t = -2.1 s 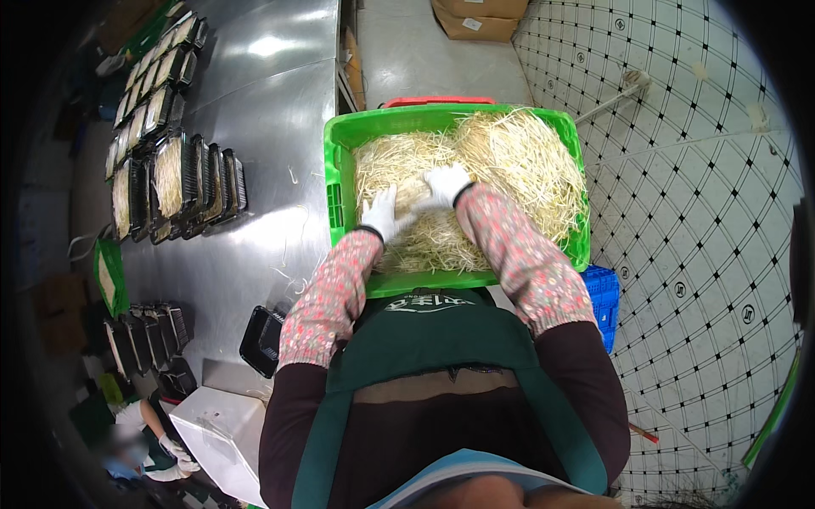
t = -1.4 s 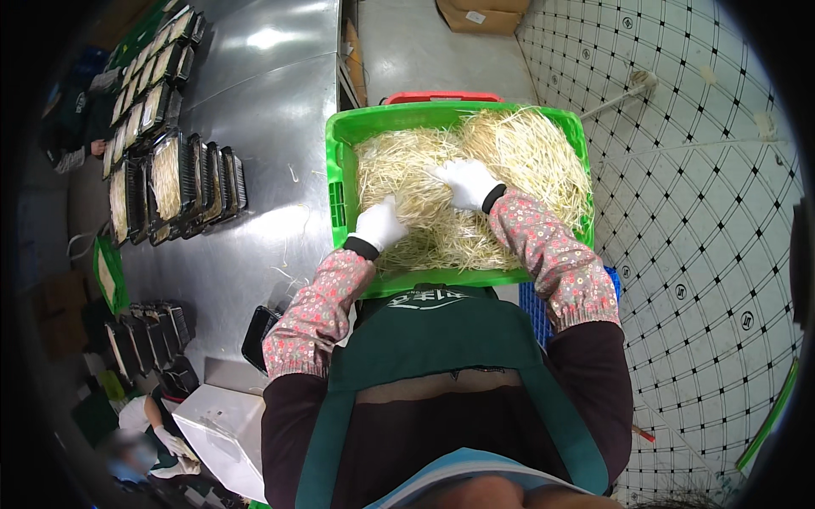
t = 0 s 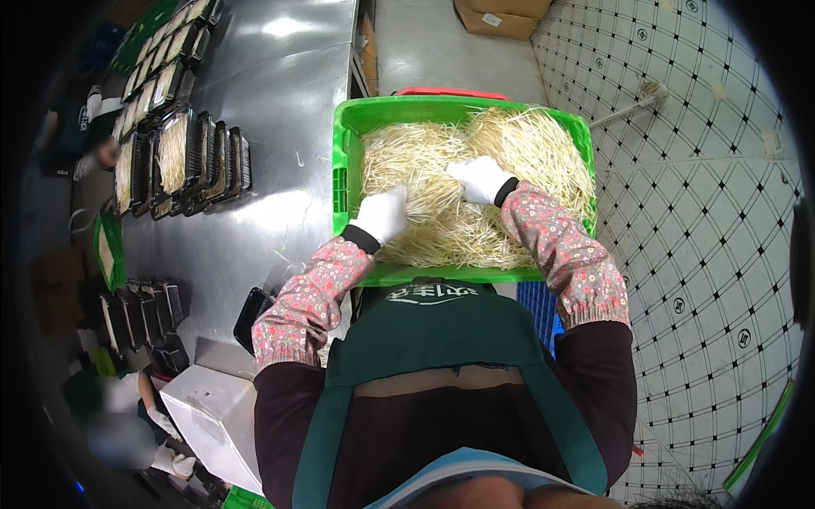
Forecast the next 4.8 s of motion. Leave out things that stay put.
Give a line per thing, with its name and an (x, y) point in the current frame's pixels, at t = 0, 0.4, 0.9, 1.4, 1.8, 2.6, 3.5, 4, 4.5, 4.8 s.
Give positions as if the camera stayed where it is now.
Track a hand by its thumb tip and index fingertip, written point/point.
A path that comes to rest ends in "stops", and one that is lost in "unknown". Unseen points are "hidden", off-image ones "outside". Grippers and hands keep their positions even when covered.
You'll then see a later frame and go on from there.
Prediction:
black plastic tray: (253, 319) (253, 319) (253, 319) (253, 319) (264, 319) (281, 355) (302, 465) (302, 458) (293, 449) (293, 450)
bunch of pale sprouts: (430, 192) (422, 198) (419, 202) (419, 202) (430, 185) (403, 193) (300, 451) (301, 448) (291, 444) (293, 450)
left hand: (402, 212)/(400, 199) (379, 223)/(378, 216) (396, 241)/(398, 205) (244, 312)/(226, 306) (257, 343)/(251, 352) (266, 356)/(249, 358) (307, 450)/(288, 461) (304, 445)/(285, 447) (299, 443)/(281, 445) (296, 495)/(286, 497)
right hand: (461, 183)/(452, 176) (474, 169)/(472, 163) (449, 187)/(441, 161) (420, 247)/(400, 194) (443, 226)/(418, 167) (419, 209)/(393, 187) (319, 445)/(291, 448) (299, 424)/(284, 424) (259, 402)/(256, 395) (286, 374)/(261, 363)

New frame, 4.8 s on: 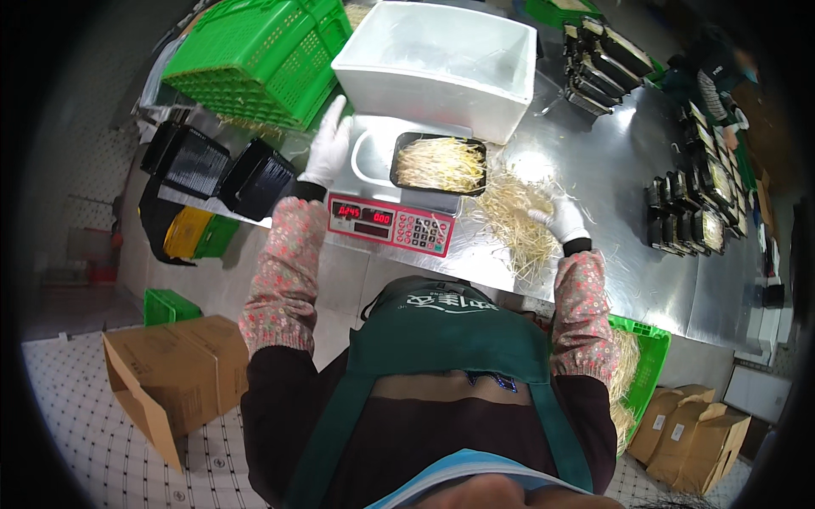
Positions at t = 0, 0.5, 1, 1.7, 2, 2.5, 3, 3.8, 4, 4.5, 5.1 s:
black plastic tray: (439, 164) (442, 163) (447, 164) (441, 164) (442, 163) (443, 160) (447, 164) (439, 166) (440, 166) (437, 167) (494, 168)
bunch of pale sprouts: (439, 164) (445, 165) (448, 165) (447, 165) (450, 165) (443, 161) (447, 165) (439, 167) (439, 168) (437, 169) (496, 168)
clear plastic lid: hidden hidden hidden hidden hidden (544, 100) (548, 99) (439, 164) (440, 165) (437, 166) (494, 167)
left hand: (351, 121)/(344, 100) (443, 177)/(448, 148) (416, 157)/(416, 130) (445, 169)/(450, 142) (443, 167)/(447, 138) (448, 174)/(451, 151) (428, 128)/(425, 103) (398, 143)/(395, 138) (400, 147)/(401, 142) (397, 171)/(396, 171) (473, 176)/(478, 170)
right hand: (530, 210)/(544, 185) (483, 175)/(487, 170) (545, 197)/(550, 197) (472, 185)/(477, 189) (529, 242)/(531, 243) (432, 158)/(455, 142) (546, 93)/(552, 99) (476, 145)/(483, 146) (472, 144)/(475, 149) (482, 166)/(484, 175) (509, 207)/(514, 218)

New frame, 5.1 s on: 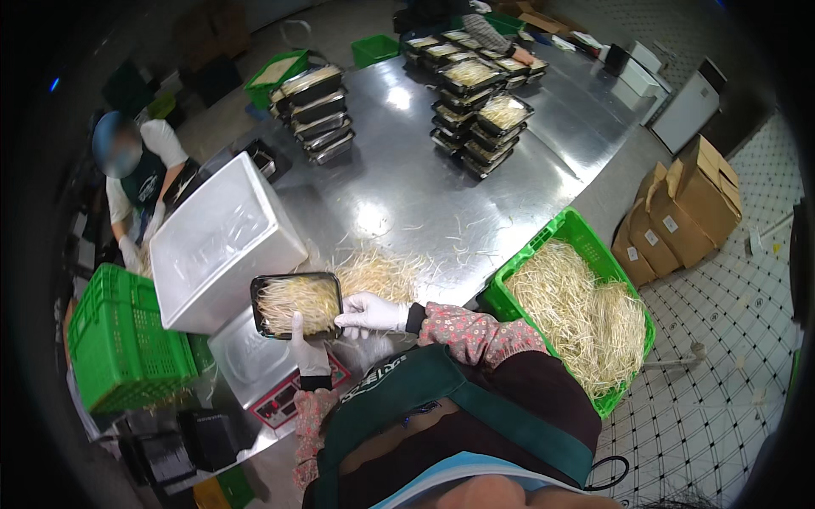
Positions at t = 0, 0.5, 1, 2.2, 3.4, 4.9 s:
black plastic tray: (297, 305) (491, 114) (511, 101) hidden (508, 100) (508, 100)
black plastic tray: hidden hidden hidden (318, 271) (420, 231) (420, 231)
bunch of pale sprouts: (297, 304) (489, 110) (511, 97) hidden (509, 94) (509, 94)
bunch of pale sprouts: hidden hidden hidden hidden (626, 282) (548, 299)
clear plastic lid: (297, 304) (491, 110) (511, 97) hidden (509, 94) (509, 94)
left hand: (299, 316)/(303, 303) (340, 261)/(330, 246) (231, 342)/(212, 342) (320, 304)/(319, 294) (546, 248)/(545, 228) (533, 303)/(536, 286)
right hand: (338, 312)/(351, 311) (504, 120)/(512, 124) (528, 114)/(526, 124) (456, 336)/(459, 327) (625, 304)/(634, 278) (563, 313)/(564, 295)

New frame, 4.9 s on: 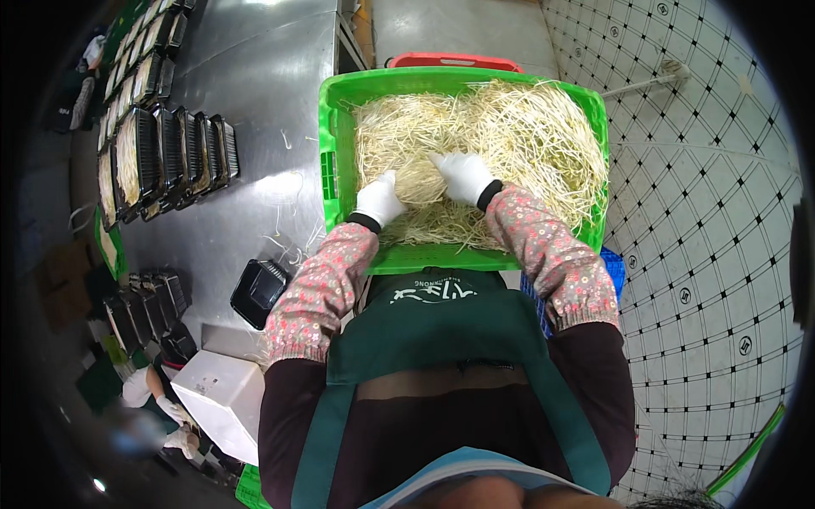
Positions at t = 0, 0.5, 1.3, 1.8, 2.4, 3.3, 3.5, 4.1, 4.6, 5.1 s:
black plastic tray: (260, 294) (260, 294) (260, 294) (260, 294) (260, 294) (270, 270) (266, 268) (269, 335) (295, 419) (303, 430)
bunch of pale sprouts: (420, 179) (435, 177) (430, 151) (432, 141) (390, 156) (417, 152) (420, 147) (326, 247) (295, 434) (303, 437)
left hand: (409, 200)/(395, 179) (394, 199)/(398, 188) (424, 184)/(406, 116) (399, 179)/(390, 167) (362, 205)/(349, 179) (265, 296)/(258, 300) (258, 301)/(255, 304) (273, 328)/(239, 338) (302, 432)/(291, 424) (308, 425)/(288, 428)
right hand: (451, 178)/(434, 155) (467, 159)/(444, 144) (458, 166)/(441, 116) (485, 95)/(476, 79) (390, 173)/(390, 122) (421, 166)/(415, 132) (418, 164)/(414, 121) (350, 222)/(316, 210) (298, 421)/(288, 427) (316, 426)/(295, 428)

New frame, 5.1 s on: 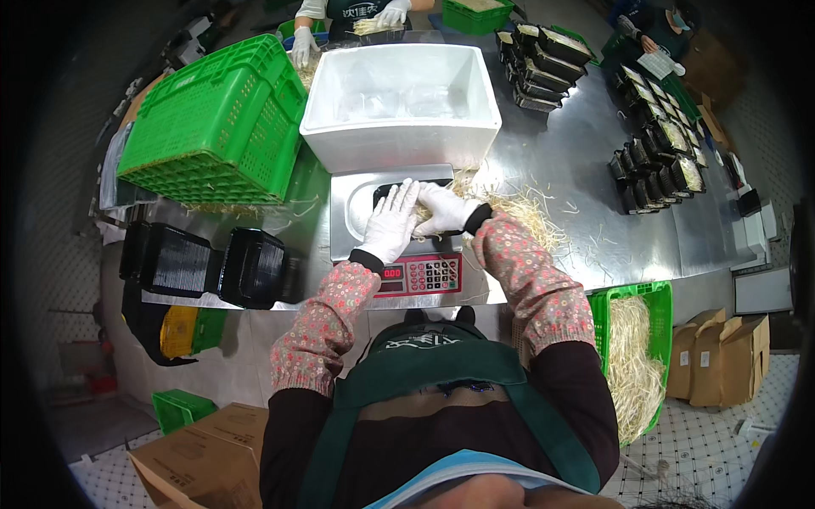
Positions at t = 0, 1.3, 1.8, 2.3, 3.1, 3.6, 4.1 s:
left hand: (414, 217)/(414, 187) (318, 208)/(309, 188) (340, 215)/(325, 196) (429, 227)/(413, 189) (421, 239)/(395, 185) (427, 216)/(423, 188) (434, 213)/(423, 183)
right hand: (417, 230)/(405, 195) (514, 172)/(515, 169) (433, 196)/(429, 188) (442, 221)/(427, 171) (504, 207)/(506, 189) (411, 215)/(423, 175) (410, 108)/(412, 87)

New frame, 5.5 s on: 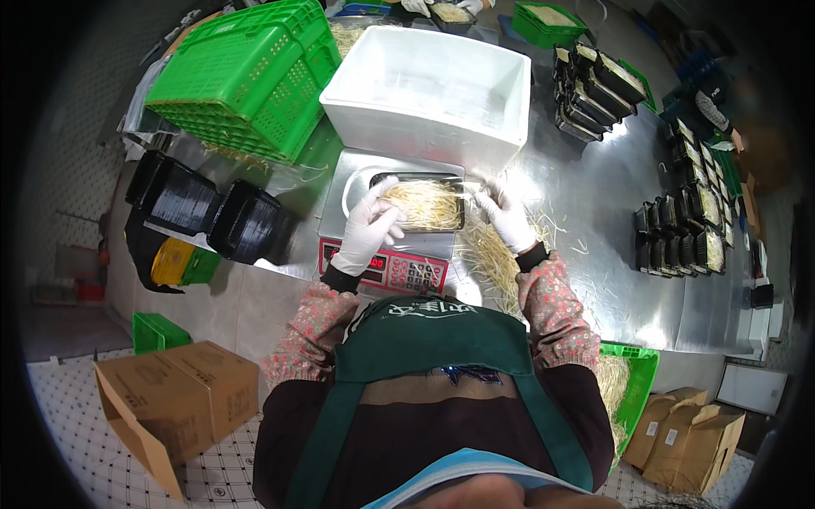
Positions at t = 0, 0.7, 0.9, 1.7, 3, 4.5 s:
black plastic tray: (418, 202) (413, 205) (413, 205) (419, 204) (447, 217) (662, 294)
bunch of pale sprouts: (420, 205) (413, 206) (413, 206) (422, 205) (447, 217) (662, 294)
clear plastic lid: (430, 201) (413, 204) (413, 204) (419, 202) (445, 216) (663, 294)
left hand: (396, 218)/(395, 182) (374, 182)/(377, 182) (372, 183)/(367, 173) (410, 200)/(405, 166) (442, 246)/(441, 254) (484, 251)/(497, 229)
right hand: (477, 200)/(473, 175) (447, 180)/(448, 181) (444, 178)/(444, 181) (457, 220)/(456, 194) (485, 219)/(481, 216) (555, 280)/(562, 268)

